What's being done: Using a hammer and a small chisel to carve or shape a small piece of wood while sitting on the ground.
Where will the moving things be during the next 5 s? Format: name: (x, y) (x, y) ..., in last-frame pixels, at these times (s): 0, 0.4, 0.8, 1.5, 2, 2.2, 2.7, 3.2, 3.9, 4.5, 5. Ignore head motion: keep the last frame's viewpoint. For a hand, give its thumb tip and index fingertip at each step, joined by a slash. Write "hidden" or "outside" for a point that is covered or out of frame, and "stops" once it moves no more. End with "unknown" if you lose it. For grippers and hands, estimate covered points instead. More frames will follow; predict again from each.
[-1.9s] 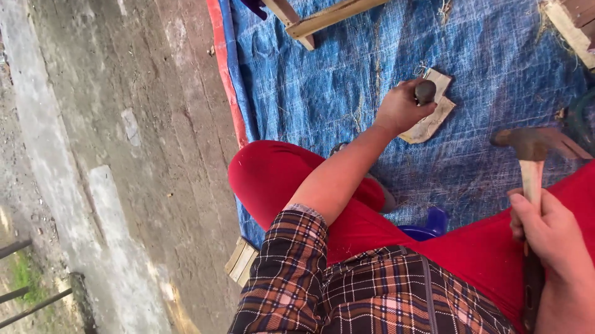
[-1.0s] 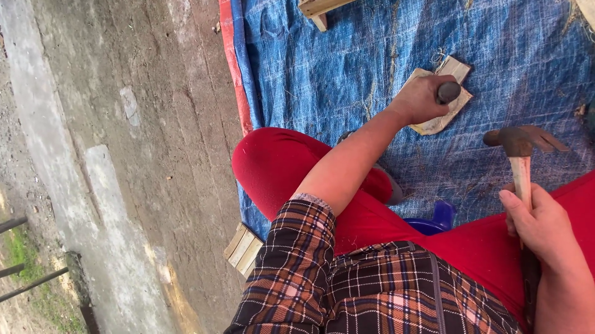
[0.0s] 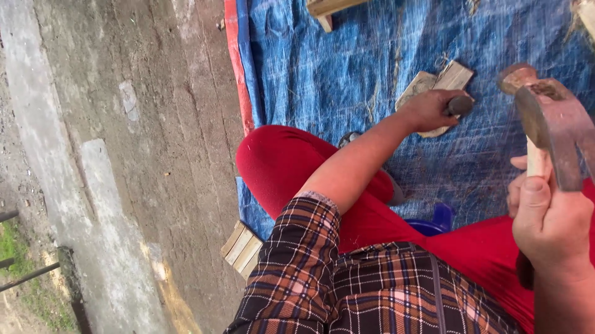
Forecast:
claw hammer: (539, 162) (538, 167) (553, 182) (543, 182) (539, 179) (537, 179) (536, 178) (535, 175) (531, 173) (507, 169) (503, 173)
left hand: (453, 124)/(470, 100) (447, 118)/(461, 99) (444, 113)/(463, 97) (449, 115)/(471, 99) (448, 115)/(471, 100) (450, 114)/(471, 100) (450, 115)/(470, 99) (451, 116)/(471, 96) (450, 116)/(472, 98) (448, 121)/(469, 106) (448, 122)/(464, 111)
right hand: (530, 174)/(517, 162) (536, 169)/(517, 167) (554, 179)/(529, 176) (540, 179)/(521, 174) (535, 180)/(518, 173) (531, 178)/(516, 174) (528, 182)/(514, 174) (526, 178)/(514, 169) (521, 177)/(510, 167) (502, 175)/(495, 168) (497, 173)/(488, 169)

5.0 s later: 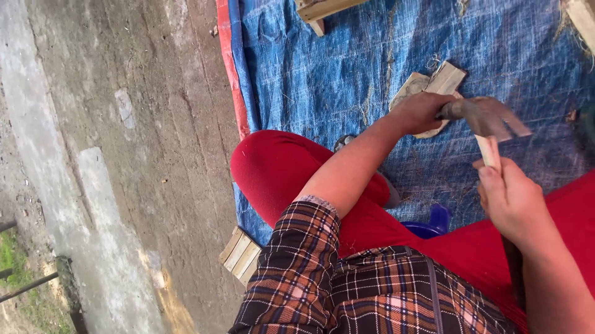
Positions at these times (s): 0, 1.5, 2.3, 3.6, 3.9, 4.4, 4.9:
claw hammer: (495, 171) (504, 179) (492, 175) (538, 174) outside outside (570, 163)
chisel with dark handle: (447, 111) (456, 86) (467, 81) (487, 91) (492, 90) (502, 91) (505, 96)
carved wooden piece with cut corners: (422, 105) (477, 109) (471, 106) stops
left hand: (440, 120)/(456, 108) (472, 96)/(451, 93) (486, 90)/(470, 85) (496, 98)/(486, 84) (503, 99)/(496, 83) (503, 106)/(500, 93) (507, 107)/(502, 96)
right hand: (489, 171)/(481, 166) (511, 154)/(502, 158) (492, 151)/(484, 154) (537, 158)/(533, 150) outside (581, 182)/(575, 149) (559, 165)/(552, 142)

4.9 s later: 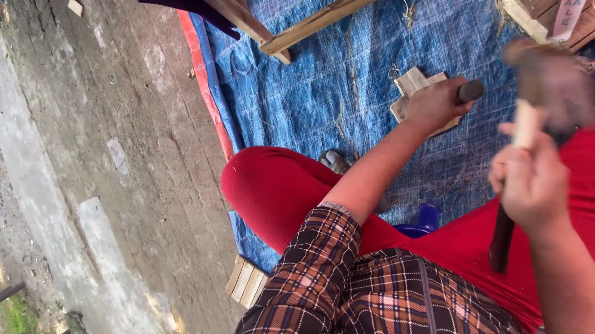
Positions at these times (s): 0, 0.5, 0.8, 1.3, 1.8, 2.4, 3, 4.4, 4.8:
claw hammer: (522, 147) (495, 152) (530, 153) (531, 162) (498, 155) (501, 181) (548, 186) (525, 144) (544, 150)
chisel with dark handle: (466, 94) (464, 88) (455, 86) (450, 86) (458, 95) (452, 89) (452, 90) (461, 90) (453, 89)
left hand: (469, 104)/(463, 94) (467, 104)/(462, 95) (459, 97)/(457, 84) (460, 100)/(454, 81) (460, 108)/(460, 97) (453, 107)/(453, 89) (458, 103)/(457, 82) (455, 108)/(460, 91) (457, 100)/(457, 80)
right hand: (513, 149)/(505, 129) (491, 152)/(488, 135) (523, 162)/(509, 141) (525, 168)/(512, 150) (496, 144)/(484, 135) (494, 186)/(483, 169) (530, 183)/(528, 169) (520, 146)/(501, 147) (545, 142)/(520, 144)

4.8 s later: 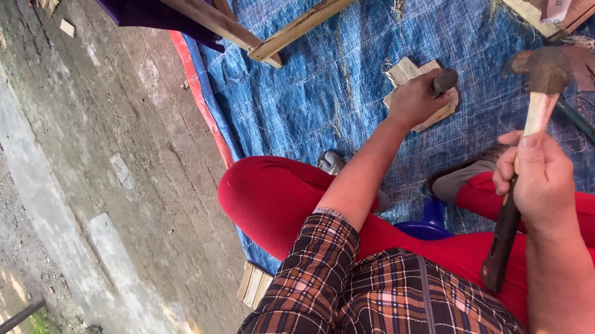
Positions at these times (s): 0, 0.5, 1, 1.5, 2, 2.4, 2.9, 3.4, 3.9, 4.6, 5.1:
claw hammer: (531, 144) (527, 143) (481, 149) (483, 150) (515, 148) (493, 148) (507, 146) (500, 148) (467, 155) (503, 150) (509, 148)
chisel with dark handle: (442, 84) (441, 84) (447, 90) (447, 90) (447, 87) (448, 94) (440, 84) (439, 92) (436, 92) (437, 98) (442, 91)
left hand: (446, 96)/(445, 76) (442, 99)/(445, 78) (448, 102)/(450, 89) (447, 104)/(448, 89) (447, 101)/(450, 85) (444, 102)/(449, 90) (437, 103)/(439, 86) (431, 107)/(441, 90) stops
right hand: (531, 136)/(507, 139) (526, 138)/(503, 140) (483, 146)/(469, 145) (479, 144)/(464, 149) (505, 161)/(490, 172) (489, 161)/(474, 172) (505, 144)/(483, 148) (498, 146)/(477, 152) (464, 155)/(452, 158) (492, 167)/(476, 179) (494, 173)/(479, 181)

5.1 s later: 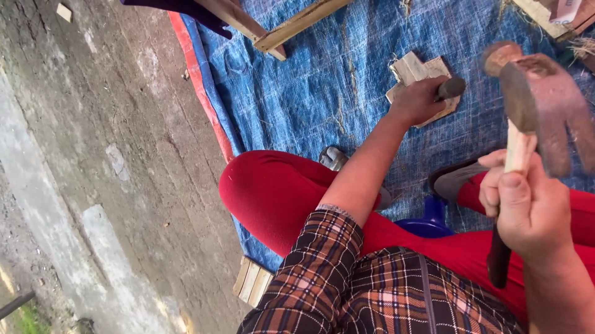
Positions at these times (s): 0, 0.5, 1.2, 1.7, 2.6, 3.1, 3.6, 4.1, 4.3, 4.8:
claw hammer: (518, 150) (511, 154) (509, 153) (482, 157) (472, 150) (472, 158) (528, 151) (509, 144) (474, 155) (491, 142)
chisel with dark handle: (447, 90) (444, 93) (442, 89) (439, 89) (438, 87) (436, 96) (437, 89) (437, 88) (435, 93) (438, 89)
left hand: (439, 108)/(448, 91) (435, 108)/(443, 91) (438, 106)/(440, 93) (433, 108)/(440, 91) (430, 108)/(436, 93) (429, 111)/(437, 91) (429, 108)/(440, 84) (428, 111)/(439, 87) stops
right hand: (502, 175)/(486, 182) (502, 168)/(481, 163) (506, 152)/(484, 157) (482, 152)/(465, 157) (474, 150)/(454, 152) (473, 148)/(452, 154) (517, 163)/(489, 152) (494, 167)/(475, 154) (474, 146)/(455, 149) (489, 150)/(468, 147)

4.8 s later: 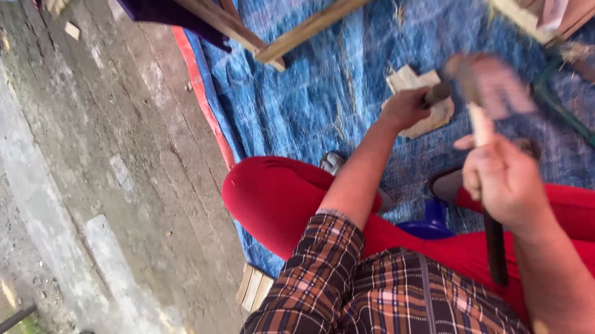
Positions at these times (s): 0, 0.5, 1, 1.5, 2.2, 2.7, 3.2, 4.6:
claw hammer: (484, 144) (491, 149) (516, 147) (513, 146) (505, 141) (504, 146) (522, 142) (525, 142)
chisel with dark handle: (434, 96) (430, 92) (431, 90) (427, 89) (434, 95) (426, 94) (421, 88) (428, 95)
left hand: (423, 115)/(432, 97) (426, 110)/(429, 93) (431, 107)/(431, 91) (430, 109)/(428, 95) (433, 107)/(432, 90) (432, 107)/(425, 97) (435, 96)/(422, 88) (441, 98)/(431, 88)
right hand: (482, 152)/(462, 150) (490, 144)/(466, 149) (519, 136)/(491, 141) (508, 147)/(483, 154) (500, 152)/(474, 147) (503, 142)/(479, 147) (525, 135)/(496, 140) (527, 138)/(499, 141)

